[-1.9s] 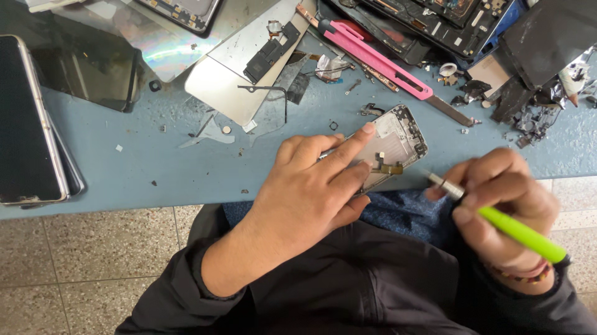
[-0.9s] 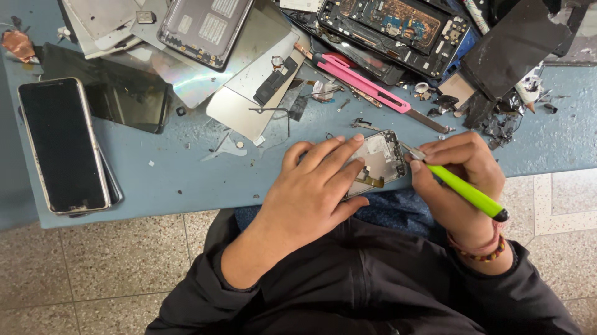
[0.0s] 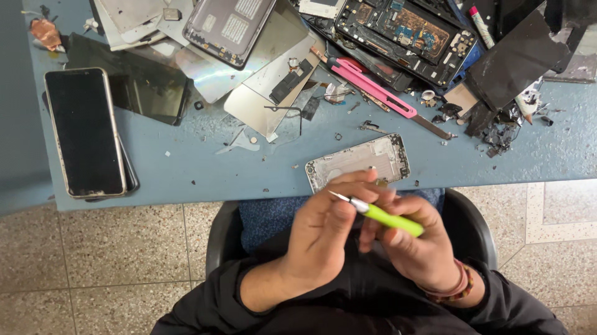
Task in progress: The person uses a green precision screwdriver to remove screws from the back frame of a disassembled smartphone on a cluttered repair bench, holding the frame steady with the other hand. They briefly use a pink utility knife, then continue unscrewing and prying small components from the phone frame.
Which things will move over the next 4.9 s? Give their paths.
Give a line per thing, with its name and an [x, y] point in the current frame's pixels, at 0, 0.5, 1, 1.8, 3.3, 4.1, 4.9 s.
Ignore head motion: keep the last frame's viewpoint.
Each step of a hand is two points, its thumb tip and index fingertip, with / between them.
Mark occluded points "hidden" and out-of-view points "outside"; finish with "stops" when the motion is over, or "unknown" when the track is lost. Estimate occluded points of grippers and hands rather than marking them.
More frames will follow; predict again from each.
green precision screwdriver: [380, 215] [363, 241] [368, 224] [376, 197] hidden [393, 203] [501, 139]
long metal screwdriver bit: [334, 194] [393, 229] [436, 208] [460, 180] [397, 215] [435, 174] [423, 159]
left hand: [344, 211]/[370, 201] [401, 245]/[388, 245] [400, 239]/[385, 252] [388, 207]/[383, 201] [404, 230]/[391, 217] [401, 210]/[397, 215] [384, 201]/[384, 181]
right hand: [401, 234]/[390, 209] [401, 234]/[393, 224] [463, 196]/[448, 193] [488, 169]/[442, 180] [411, 224]/[404, 212] [413, 202]/[413, 200] [491, 147]/[479, 133]

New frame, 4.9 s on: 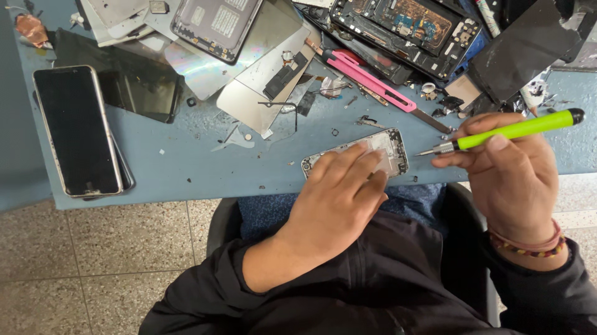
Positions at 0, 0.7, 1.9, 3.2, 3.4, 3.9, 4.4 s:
green precision screwdriver: [504, 134] [468, 121] [451, 129] [446, 117] [447, 120] [451, 118] [461, 140]
long metal screwdriver bit: [423, 154] [403, 130] [399, 130] [395, 129] [396, 129] [398, 128] [405, 144]
left hand: [382, 198]/[382, 177] [371, 189]/[379, 160] stops
right hand: [492, 142]/[480, 127] [443, 127]/[449, 115] [435, 147]/[440, 124] [426, 139]/[443, 117] [428, 142]/[439, 118] [424, 133]/[448, 113] [440, 151]/[468, 137]

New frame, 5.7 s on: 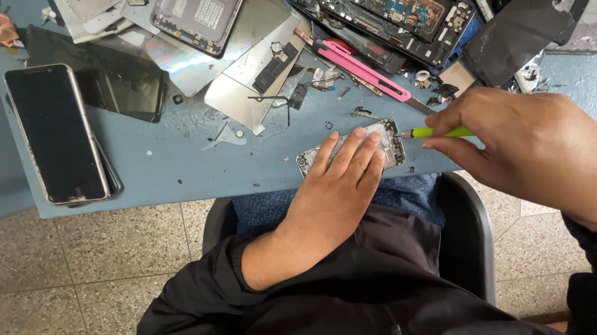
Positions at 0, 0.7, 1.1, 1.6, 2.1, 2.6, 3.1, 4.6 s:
green precision screwdriver: [453, 132] [467, 142] [459, 151] [438, 159] [450, 156] [454, 152] [452, 154] [374, 152]
long metal screwdriver bit: [398, 135] [407, 145] [404, 153] [402, 154] [403, 153] [402, 152] [402, 152] [324, 148]
left hand: [367, 187]/[375, 153] [365, 184]/[375, 152] [365, 183]/[376, 151] [364, 184]/[376, 152] [366, 184]/[376, 151] [366, 185]/[376, 152] [365, 183]/[376, 152] [332, 198]/[305, 149]
right hand: [428, 150]/[448, 127] [443, 147]/[481, 120] [435, 162]/[470, 144] [438, 179]/[454, 164] [437, 174]/[457, 156] [433, 171]/[454, 144] [438, 170]/[451, 155] [371, 165]/[389, 149]

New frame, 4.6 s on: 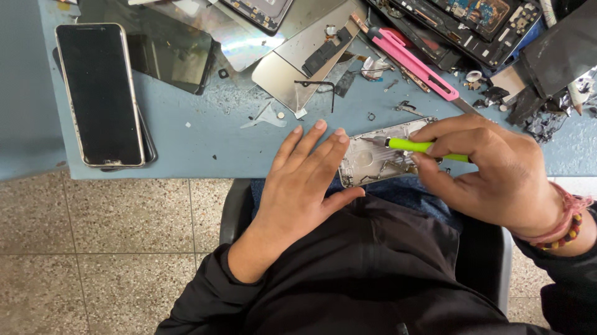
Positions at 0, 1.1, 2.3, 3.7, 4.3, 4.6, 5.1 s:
green precision screwdriver: [420, 147] [420, 150] [413, 148] [417, 114] [421, 111] [433, 126] [422, 129]
silver phone back frame: [389, 152] [389, 151] [390, 146] [392, 148] stops
long metal screwdriver bit: [367, 139] [367, 139] [360, 138] [361, 130] [362, 126] [373, 136] [364, 136]
left hand: [361, 191]/[343, 138] [373, 196]/[356, 143] [367, 190]/[348, 142] [368, 189]/[349, 144] stops
right hand: [412, 161]/[438, 145] [414, 159]/[441, 151] [409, 157]/[435, 154] [411, 122]/[443, 99] [412, 119]/[446, 100] [422, 134]/[462, 113] [408, 139]/[447, 122]

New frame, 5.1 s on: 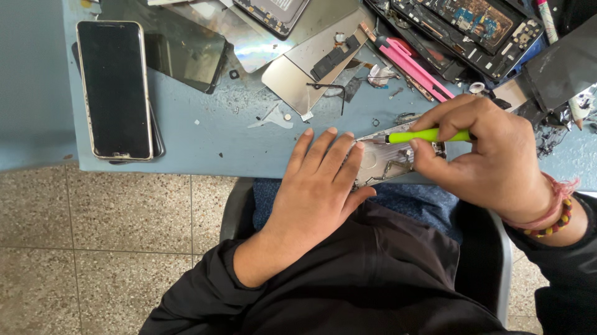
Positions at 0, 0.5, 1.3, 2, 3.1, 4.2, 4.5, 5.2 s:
green precision screwdriver: [425, 136] [425, 138] [425, 139] [515, 143] [454, 164] [448, 174] [454, 167] [444, 170]
long metal screwdriver bit: [368, 140] [367, 141] [367, 139] [438, 168] hidden hidden hidden hidden
thin dark flex cable: [394, 164] [394, 164] [394, 164] [394, 164] [412, 160] [411, 183] [400, 175] [386, 193]
left hand: [371, 194]/[356, 148] [370, 194]/[356, 148] [372, 193]/[356, 146] [370, 195]/[356, 138] [368, 190]/[366, 133] [385, 191]/[397, 162] [383, 190]/[394, 163] [375, 201]/[384, 189]
right hand: [410, 146]/[449, 130] [413, 145]/[448, 131] [418, 144]/[452, 134] [520, 141]/[551, 93] [422, 171]/[426, 154] [423, 185]/[414, 174] [414, 179]/[417, 166] [408, 178]/[410, 157]

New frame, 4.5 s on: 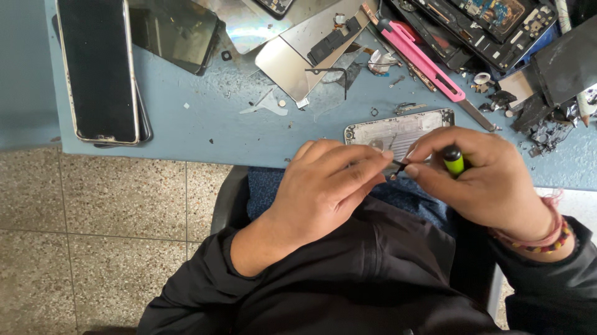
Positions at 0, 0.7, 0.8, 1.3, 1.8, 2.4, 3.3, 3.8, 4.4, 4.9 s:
green precision screwdriver: [453, 162] [443, 164] [442, 163] [399, 172] [417, 145] [398, 159] [405, 146] [404, 135] [402, 145] [408, 129]
thin dark flex cable: [397, 168] [381, 186] [375, 188] [368, 178] [369, 173] [366, 169] stops
left hand: [378, 183]/[392, 155] [370, 194]/[380, 182] [368, 195]/[376, 180] [350, 177]/[361, 165] [354, 175]/[362, 163] [363, 137]/[360, 120] [371, 129]/[355, 129] [372, 128]/[359, 129] [369, 124]/[360, 125] [366, 126]/[363, 124]
right hand: [411, 173]/[415, 160] [406, 171]/[408, 150] [407, 167]/[409, 146] [384, 178]/[378, 161] [395, 146]/[397, 134] [391, 166]/[385, 150] [394, 150]/[394, 137] [387, 132]/[394, 118] [388, 139]/[381, 126] [386, 124]/[392, 114]

